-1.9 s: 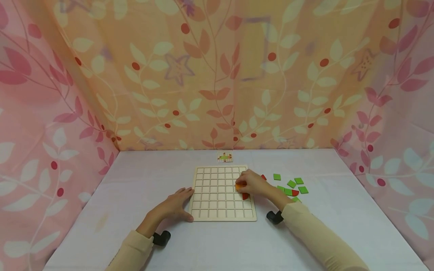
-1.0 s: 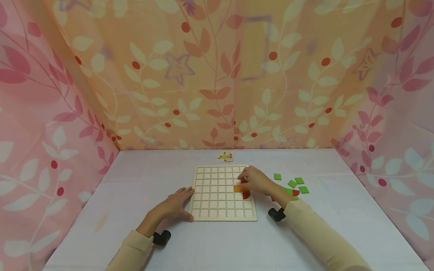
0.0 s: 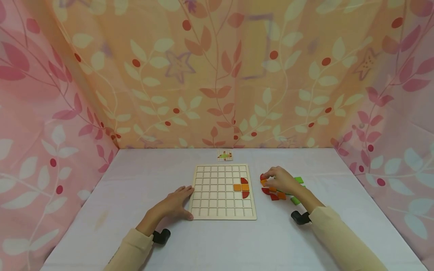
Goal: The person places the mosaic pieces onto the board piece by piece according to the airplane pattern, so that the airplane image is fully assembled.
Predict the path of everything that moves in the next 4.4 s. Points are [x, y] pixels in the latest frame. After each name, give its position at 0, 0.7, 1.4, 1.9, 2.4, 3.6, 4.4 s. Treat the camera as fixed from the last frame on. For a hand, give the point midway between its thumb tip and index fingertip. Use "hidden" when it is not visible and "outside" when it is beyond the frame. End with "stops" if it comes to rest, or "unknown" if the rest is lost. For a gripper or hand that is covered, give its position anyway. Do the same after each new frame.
orange square tile: [273, 190] [273, 188] [273, 187] [273, 187] [272, 187] [248, 185] [239, 191]
right hand: [263, 182] [270, 190] [270, 191] [270, 190] [270, 189] [247, 187] [236, 194]

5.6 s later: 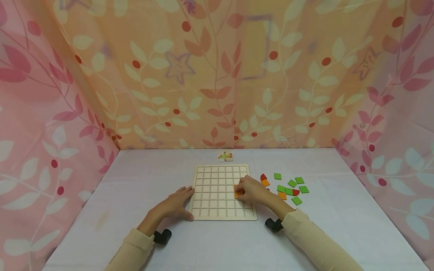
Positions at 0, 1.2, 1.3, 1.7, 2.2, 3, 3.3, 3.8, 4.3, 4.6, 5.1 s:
right hand: [235, 198] [251, 185] [254, 183] [261, 180] [268, 178] [285, 177] [290, 179] [295, 182] [298, 183] stops

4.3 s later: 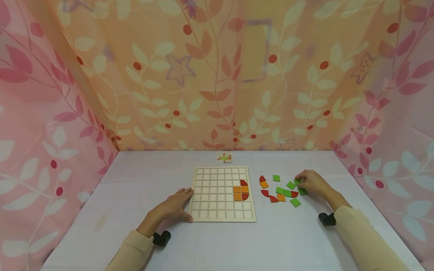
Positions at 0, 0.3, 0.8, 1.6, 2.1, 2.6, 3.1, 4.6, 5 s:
green square tile: [298, 182] [298, 182] [298, 182] [296, 181] [286, 178] [271, 176] [254, 178] [228, 188] [229, 188]
right hand: [297, 184] [297, 184] [298, 185] [295, 183] [284, 180] [269, 178] [251, 180] [226, 191] [226, 191]

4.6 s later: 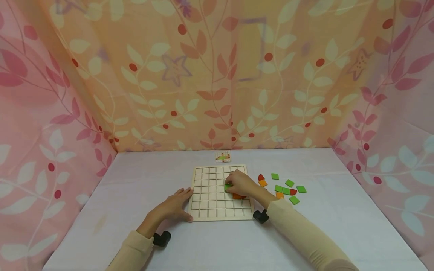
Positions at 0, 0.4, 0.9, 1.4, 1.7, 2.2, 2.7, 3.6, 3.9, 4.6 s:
right hand: [225, 190] [225, 190] [225, 191] [226, 188] [233, 182] [255, 175] [267, 177] [274, 178] [274, 178] [268, 180]

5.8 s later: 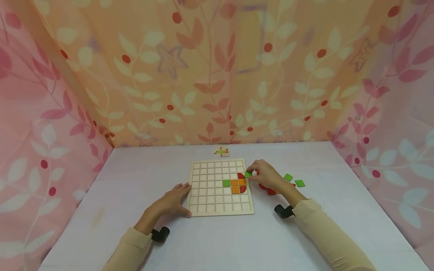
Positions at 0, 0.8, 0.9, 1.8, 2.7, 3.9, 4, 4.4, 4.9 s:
green square tile: [248, 174] [229, 186] [228, 187] [227, 191] stops
right hand: [247, 176] [228, 188] [226, 190] [225, 192] [262, 178] [299, 187] [300, 187] [300, 187] [295, 183]

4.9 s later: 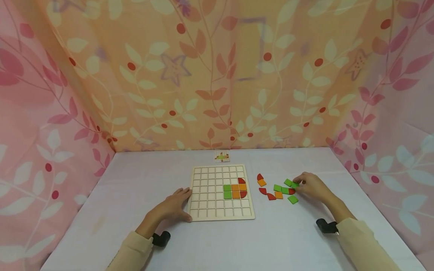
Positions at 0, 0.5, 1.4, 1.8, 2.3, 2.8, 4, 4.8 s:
green square tile: [294, 185] [275, 183] [250, 181] [241, 182] [231, 184] [222, 186] [219, 189] [219, 189]
right hand: [295, 188] [274, 185] [248, 182] [239, 183] [229, 186] [220, 189] [222, 189] [256, 180]

